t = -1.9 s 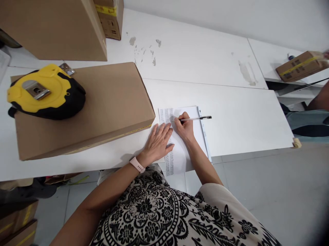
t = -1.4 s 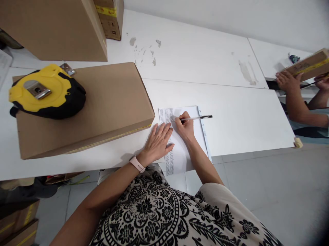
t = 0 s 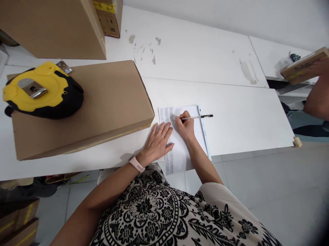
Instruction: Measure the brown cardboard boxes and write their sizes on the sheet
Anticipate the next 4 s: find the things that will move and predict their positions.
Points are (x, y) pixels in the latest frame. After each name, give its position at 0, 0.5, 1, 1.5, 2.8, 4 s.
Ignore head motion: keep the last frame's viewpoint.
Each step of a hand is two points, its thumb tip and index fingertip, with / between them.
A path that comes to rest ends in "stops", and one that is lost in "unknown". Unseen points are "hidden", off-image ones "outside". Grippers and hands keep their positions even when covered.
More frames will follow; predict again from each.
yellow and black tape measure: (44, 91) (44, 91) (44, 91) (44, 91) (76, 89) hidden
brown cardboard box with yellow tape: (86, 108) (86, 108) (86, 108) (86, 108) (104, 117) (109, 134)
clear pen with black cap: (195, 118) (195, 118) (195, 117) (183, 123) hidden (165, 138)
left hand: (173, 143)/(172, 128) (174, 143)/(172, 129) (174, 143)/(172, 128) (173, 142)/(172, 130) (18, 65)/(63, 67) unknown
right hand: (176, 118)/(181, 121) (176, 117)/(181, 120) (177, 117)/(182, 120) (181, 114)/(177, 110) (153, 122)/(158, 99) (178, 91)/(164, 86)

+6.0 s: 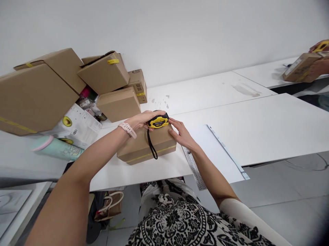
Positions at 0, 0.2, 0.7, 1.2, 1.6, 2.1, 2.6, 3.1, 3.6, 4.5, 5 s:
yellow and black tape measure: (158, 121) (158, 121) (114, 133) (85, 158) (85, 157) (85, 156) (100, 181) (176, 200) (182, 192) (174, 199) (169, 202)
brown cardboard box with yellow tape: (147, 143) (140, 143) stops
left hand: (168, 113)/(164, 119) (167, 112)/(163, 119) (120, 125)/(121, 130) (86, 150)/(92, 153) (86, 150)/(91, 152) (88, 148)/(91, 151) (96, 184)/(108, 165) (176, 195)/(180, 188) (182, 186)/(185, 181) (175, 189)/(182, 183) (170, 192)/(174, 189)
right hand: (170, 129)/(166, 120) (171, 129)/(167, 122) (171, 129)/(166, 123) (166, 131)/(161, 125) (166, 132)/(159, 125) (166, 132)/(160, 125) (168, 109)/(169, 95) (149, 113)/(145, 114) (149, 115)/(149, 118) stops

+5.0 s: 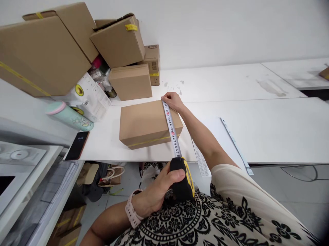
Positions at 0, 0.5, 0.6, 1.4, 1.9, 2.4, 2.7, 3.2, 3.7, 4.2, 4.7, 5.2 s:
yellow and black tape measure: (181, 179) (131, 171) (121, 163) (126, 161) (168, 172) (179, 179) (181, 180) (178, 179) (166, 156) (108, 152) (107, 133) (132, 106)
brown cardboard box with yellow tape: (150, 124) (150, 124) (150, 124) (158, 118) (153, 117) stops
left hand: (186, 170)/(185, 170) (136, 186)/(130, 152) (129, 169)/(119, 149) (116, 165)/(131, 138) (165, 159)/(177, 160) (179, 170)/(185, 169) (182, 172)/(190, 168) (180, 174)/(187, 169) (178, 174)/(153, 122) (116, 166)/(113, 117) (94, 135)/(109, 121) (142, 116)/(125, 91)
right hand: (163, 98)/(164, 101) (191, 107)/(185, 111) (187, 120)/(181, 124) (183, 110)/(184, 103) (175, 85)/(170, 86) (164, 93)/(165, 96) (163, 93)/(164, 95) (163, 90)/(165, 93) (191, 136)/(181, 127) (194, 136)/(192, 133) (182, 130)/(182, 119) (196, 116)/(196, 118)

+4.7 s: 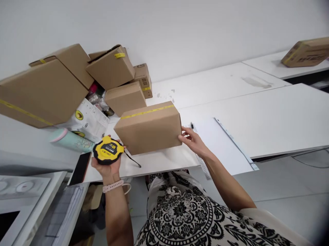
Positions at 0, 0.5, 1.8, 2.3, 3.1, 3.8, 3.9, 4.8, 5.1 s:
yellow and black tape measure: (108, 150) (128, 121) (139, 123) stops
clear pen with black cap: (193, 128) (193, 128) (211, 128) (212, 122) stops
left hand: (94, 154)/(108, 139) (138, 129)/(120, 109) (209, 151)/(203, 139) stops
right hand: (178, 136)/(177, 125) (190, 120)/(191, 122) (196, 126)/(200, 126) (198, 125)/(200, 126) (199, 129)/(203, 130) stops

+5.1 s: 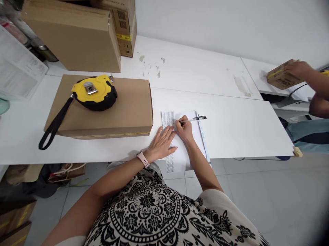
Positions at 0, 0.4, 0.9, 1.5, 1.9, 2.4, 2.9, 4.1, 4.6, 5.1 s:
yellow and black tape measure: (95, 93) (95, 93) (95, 93) (95, 93) (95, 93) (95, 93) (95, 93) (95, 93) (94, 94) (119, 104)
clear pen with black cap: (191, 120) (192, 119) (192, 120) (192, 119) (192, 119) (192, 119) (193, 118) (172, 126) (172, 126) hidden
right hand: (176, 121)/(180, 124) (176, 121)/(180, 124) (176, 121)/(180, 124) (177, 121)/(180, 123) (177, 121)/(180, 124) (177, 121)/(181, 123) (177, 121)/(181, 123) (181, 120)/(178, 112) (178, 116)/(178, 111) (166, 112)/(165, 105)

